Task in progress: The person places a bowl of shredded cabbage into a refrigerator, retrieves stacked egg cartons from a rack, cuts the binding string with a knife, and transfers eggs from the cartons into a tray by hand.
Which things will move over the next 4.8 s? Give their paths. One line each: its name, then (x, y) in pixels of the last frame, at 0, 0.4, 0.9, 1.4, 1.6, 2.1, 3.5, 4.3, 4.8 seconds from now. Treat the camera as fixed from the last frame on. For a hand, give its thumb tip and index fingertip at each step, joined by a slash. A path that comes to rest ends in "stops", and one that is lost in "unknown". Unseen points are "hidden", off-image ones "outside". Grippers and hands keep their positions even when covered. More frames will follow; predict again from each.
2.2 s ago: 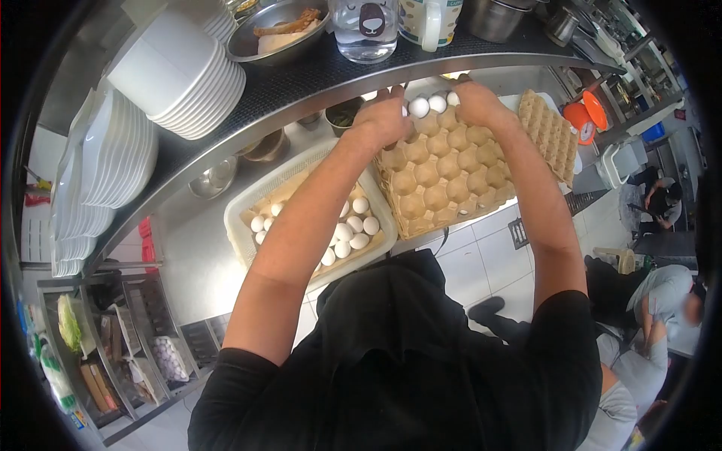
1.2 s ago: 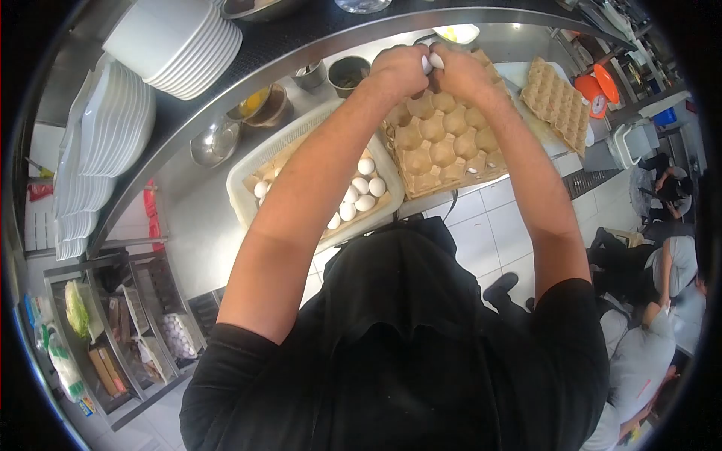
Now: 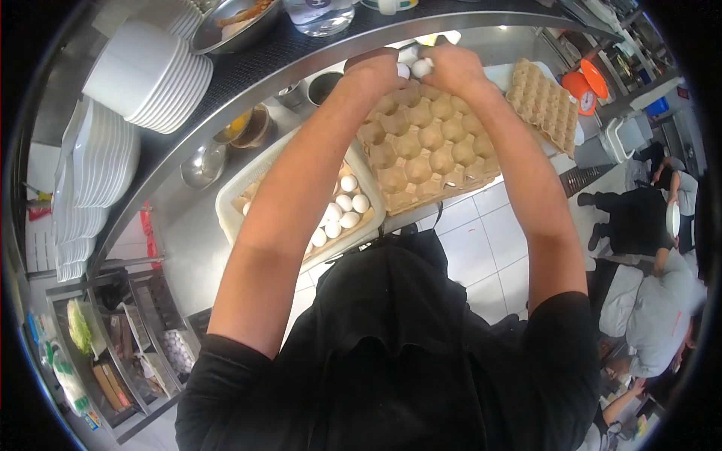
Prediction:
brown cardboard egg tray: (426, 144) (426, 144) (426, 144) (426, 144) (426, 144) (420, 131) (548, 103) stops
handful of white eggs: (402, 71) (269, 160) (254, 212) (253, 197) (252, 200) hidden hidden hidden hidden
handful of white eggs: (421, 67) (349, 145) (266, 190) (270, 179) (265, 184) hidden hidden hidden hidden
handful of white eggs: hidden hidden hidden hidden hidden hidden (412, 192) (433, 182) (436, 180)
left hand: (406, 86)/(389, 70) (287, 163)/(277, 158) (264, 214)/(249, 207) (262, 198)/(247, 191) (260, 202)/(241, 191) (324, 185)/(318, 174) (409, 211)/(413, 185) (426, 198)/(429, 176) (434, 201)/(439, 178)
right hand: (427, 75)/(424, 59) (342, 163)/(343, 131) (269, 198)/(270, 180) (270, 191)/(271, 166) (264, 201)/(268, 168) (463, 117)/(478, 102) (524, 151)/(524, 136) (499, 172)/(497, 151) (485, 177)/(477, 158)

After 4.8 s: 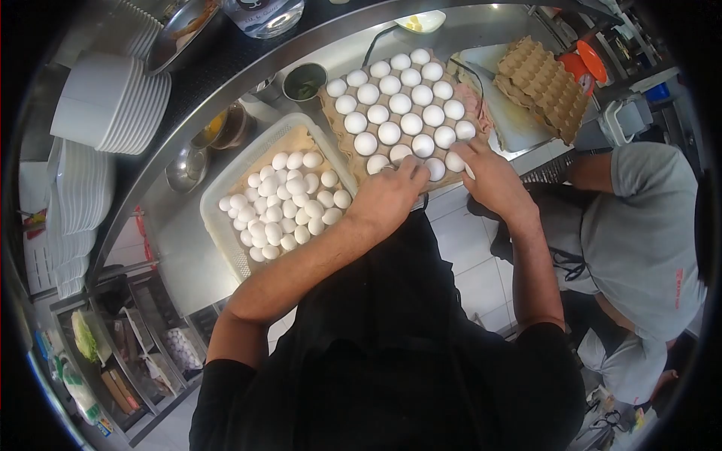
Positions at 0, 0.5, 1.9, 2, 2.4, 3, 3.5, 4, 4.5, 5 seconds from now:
handful of white eggs: (415, 176) (416, 182) (244, 188) (248, 186) (253, 183) hidden hidden hidden hidden hidden
handful of white eggs: (461, 165) (462, 165) (287, 148) (293, 146) (287, 149) hidden hidden hidden hidden hidden
handful of white eggs: (399, 153) (399, 153) (399, 153) (399, 153) (399, 153) (381, 165) (379, 167) (404, 157) (408, 154) (372, 160)
handful of white eggs: (455, 134) (455, 134) (455, 134) (455, 134) (455, 134) (457, 134) (469, 133) (447, 140) (444, 136) (430, 144)
left hand: (414, 199)/(417, 174) (416, 195)/(420, 169) (249, 188)/(239, 183) (252, 187)/(242, 180) (257, 186)/(244, 174) (371, 185)/(370, 160) (388, 174)/(382, 152) (403, 167)/(403, 150) (408, 163)/(406, 144) (378, 168)/(369, 150)
right hand: (469, 172)/(460, 151) (463, 173)/(456, 148) (269, 165)/(279, 144) (275, 160)/(285, 141) (277, 162)/(286, 137) (476, 141)/(460, 116) (478, 141)/(474, 117) (458, 150)/(447, 129) (446, 146)/(435, 122) (431, 157)/(426, 131)

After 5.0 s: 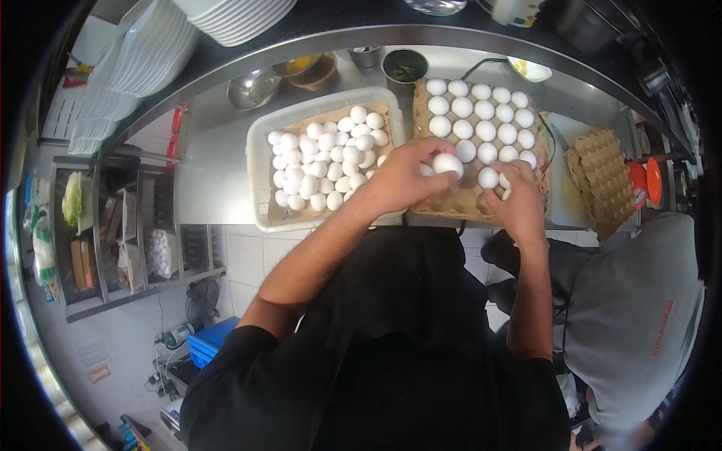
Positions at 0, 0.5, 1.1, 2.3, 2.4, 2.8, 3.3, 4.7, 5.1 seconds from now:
handful of white eggs: (441, 167) (340, 178) (341, 165) hidden hidden hidden hidden hidden hidden
handful of white eggs: (494, 179) (368, 182) (360, 165) hidden hidden hidden hidden hidden hidden
handful of white eggs: (464, 151) (464, 151) (464, 151) (443, 151) (443, 148) (468, 153) (469, 155) (274, 186) (275, 161)
handful of white eggs: (518, 157) (518, 157) (518, 157) (529, 162) (533, 160) (507, 160) (512, 162) (492, 153) (495, 152)
left hand: (451, 177)/(449, 157) (340, 184)/(333, 168) (347, 187)/(342, 159) (445, 165)/(453, 142) (449, 162)/(453, 139) (468, 165)/(475, 144) (470, 166)/(475, 146) (274, 185)/(270, 178) (274, 164)/(266, 154)
right hand: (493, 191)/(499, 167) (364, 195)/(369, 168) (345, 174)/(364, 150) (536, 177)/(539, 154) (538, 175)/(543, 153) (513, 176)/(513, 150) (516, 173)/(520, 151) (486, 169)/(488, 141) (491, 164)/(492, 138)

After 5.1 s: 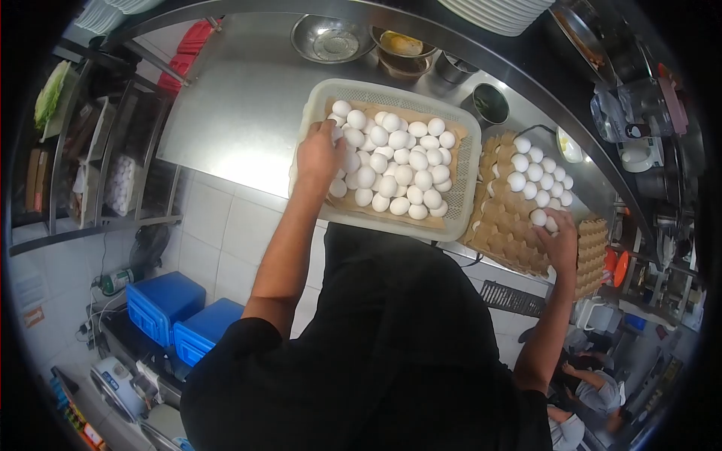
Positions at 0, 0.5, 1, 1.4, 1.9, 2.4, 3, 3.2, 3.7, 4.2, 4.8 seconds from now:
handful of white eggs: (337, 135) (335, 139) (341, 159) hidden hidden hidden hidden hidden hidden hidden hidden
handful of white eggs: (545, 220) (442, 139) (417, 136) hidden hidden hidden hidden hidden hidden hidden hidden
handful of white eggs: (530, 189) (530, 189) (530, 189) (530, 189) (517, 185) (530, 191) (539, 196) (532, 192) (368, 201) (351, 192) (361, 173)
handful of white eggs: (558, 206) (558, 206) (558, 206) (561, 211) (565, 216) (553, 208) (554, 206) (548, 199) (551, 202) (448, 153) (442, 144)
left hand: (341, 140)/(333, 124) (344, 153)/(336, 130) (350, 173)/(338, 143) (467, 178)/(469, 154) (521, 198)/(533, 184) (535, 200)/(541, 185) (535, 202)/(541, 192) (535, 205)/(542, 190) (382, 210)/(374, 193) (357, 202)/(354, 188) (372, 189)/(362, 159)
right hand: (540, 229)/(549, 210) (433, 146)/(446, 131) (410, 143)/(425, 122) (554, 194)/(559, 180) (570, 230)/(575, 215) (560, 220)/(563, 205) (552, 212)/(561, 192) (545, 210)/(556, 190) (547, 209)/(557, 195) (458, 168)/(458, 144) (445, 161)/(453, 132)

